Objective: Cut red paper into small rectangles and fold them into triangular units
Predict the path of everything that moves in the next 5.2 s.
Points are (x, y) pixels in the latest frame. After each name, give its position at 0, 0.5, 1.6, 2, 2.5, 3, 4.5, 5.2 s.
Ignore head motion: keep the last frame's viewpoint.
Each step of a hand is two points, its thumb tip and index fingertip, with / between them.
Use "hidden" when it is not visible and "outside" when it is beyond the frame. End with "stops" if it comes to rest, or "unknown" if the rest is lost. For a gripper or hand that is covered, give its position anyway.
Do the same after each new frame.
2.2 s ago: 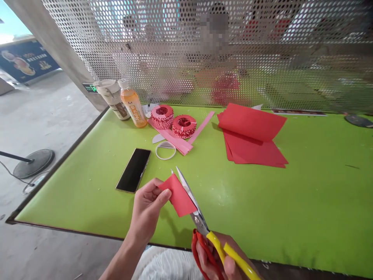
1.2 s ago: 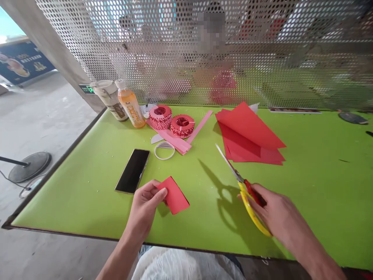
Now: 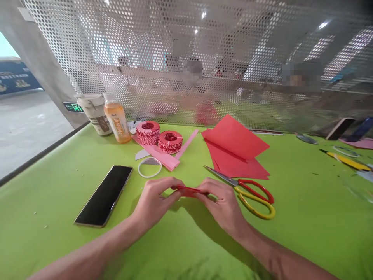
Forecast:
stack of small red paper rectangles: (189, 191) (194, 198) (193, 202) (195, 203) (190, 198) (184, 205) (182, 206) hidden
left hand: (182, 191)/(188, 191) (190, 201)/(197, 202) (193, 201)/(191, 205) (195, 204)/(192, 207) (197, 204)/(200, 203) (192, 194)/(201, 201) (186, 199)/(200, 188) (150, 170)/(160, 155)
right hand: (190, 193)/(190, 199) (200, 196)/(198, 205) (188, 205)/(196, 210) (191, 203)/(194, 210) (193, 197)/(198, 205) (193, 194)/(202, 192) (198, 191)/(200, 195) (203, 182)/(206, 189)

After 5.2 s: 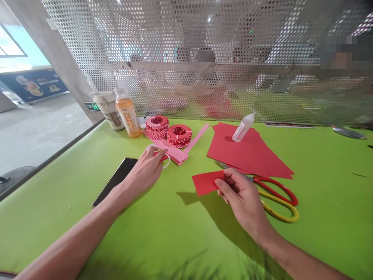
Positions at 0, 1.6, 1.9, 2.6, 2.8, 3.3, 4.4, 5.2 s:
single small red paper piece: (208, 182) (200, 196) (202, 195) (199, 203) stops
right hand: (212, 177)/(215, 184) (201, 191)/(208, 187) (198, 197)/(207, 193) (198, 195)/(200, 197) (194, 197)/(198, 198) (197, 193)/(197, 196) (194, 196)/(201, 204) (192, 200)/(201, 207)

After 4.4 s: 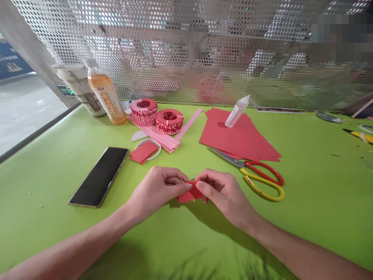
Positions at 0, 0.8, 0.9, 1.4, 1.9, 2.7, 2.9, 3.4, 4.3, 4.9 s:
single small red paper piece: (191, 192) (190, 192) (190, 192) (191, 187) (193, 192) (192, 190) (204, 179) (194, 183) (194, 192) (194, 191)
left hand: (191, 187)/(189, 191) (191, 186)/(188, 190) (191, 185)/(188, 189) (189, 181)/(189, 188) (188, 189)/(192, 197) (179, 187)/(185, 191) (174, 177)/(176, 182) (187, 184)/(188, 186) (196, 187)/(194, 186) (196, 187)/(194, 190)
right hand: (186, 184)/(193, 192) (184, 188)/(193, 194) (183, 187)/(193, 193) (191, 180)/(196, 190) (194, 184)/(195, 196) (196, 181)/(202, 195) (207, 170)/(217, 184) (189, 186)/(198, 182) (190, 187)/(197, 191) (192, 186)/(196, 189)

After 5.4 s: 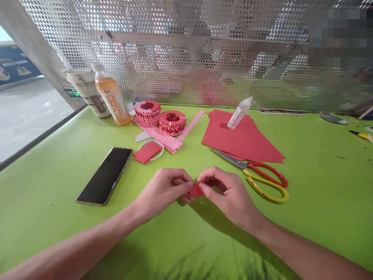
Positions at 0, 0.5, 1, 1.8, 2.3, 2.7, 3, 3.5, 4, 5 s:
single small red paper piece: (196, 190) (194, 183) (195, 187) (193, 182) (194, 187) (200, 195) (195, 187) (195, 179) (196, 184) (198, 187)
left hand: (194, 187)/(194, 191) (187, 181)/(189, 188) (182, 187)/(189, 191) (194, 181)/(192, 168) (197, 188)/(196, 173) (198, 203)/(200, 188) (189, 185)/(194, 174) (192, 178)/(190, 183) (179, 181)/(194, 184) (180, 177)/(185, 183)
right hand: (198, 184)/(198, 188) (204, 177)/(209, 186) (197, 180)/(202, 196) (193, 182)/(194, 183) (189, 188)/(193, 177) (190, 194)/(198, 171) (189, 188)/(199, 168) (192, 181)/(200, 180) (207, 181)/(201, 187) (200, 181)/(209, 191)

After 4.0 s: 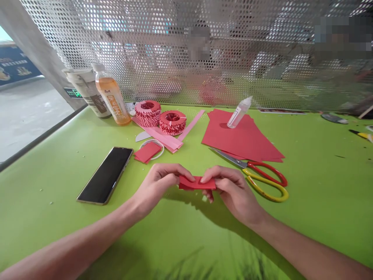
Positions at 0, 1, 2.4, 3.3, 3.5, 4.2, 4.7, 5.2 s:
single small red paper piece: (196, 183) (198, 186) (189, 187) (193, 192) (193, 193) (197, 196) (193, 196) (193, 197)
left hand: (180, 180)/(194, 183) (180, 177)/(185, 182) (187, 183)/(191, 191) (194, 183)/(194, 194) (194, 185)/(195, 196) (191, 194)/(197, 199) (190, 188)/(193, 198) (188, 191)/(196, 201)
right hand: (207, 180)/(201, 186) (200, 180)/(209, 190) (205, 181)/(200, 192) (195, 183)/(200, 196) (191, 190)/(202, 203) (194, 192)/(202, 203) (191, 194)/(203, 203) (195, 194)/(206, 205)

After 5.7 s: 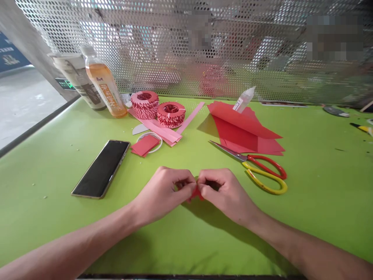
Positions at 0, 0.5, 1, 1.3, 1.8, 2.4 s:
left hand: (191, 187)/(196, 199) (191, 184)/(195, 191) (192, 184)/(193, 191) (195, 182)/(198, 186) (195, 185)/(198, 193) (202, 188)/(195, 186)
right hand: (198, 189)/(205, 198) (191, 186)/(198, 193) (196, 187)/(201, 197) (196, 184)/(199, 192) (196, 186)/(201, 197) (196, 184)/(204, 196)

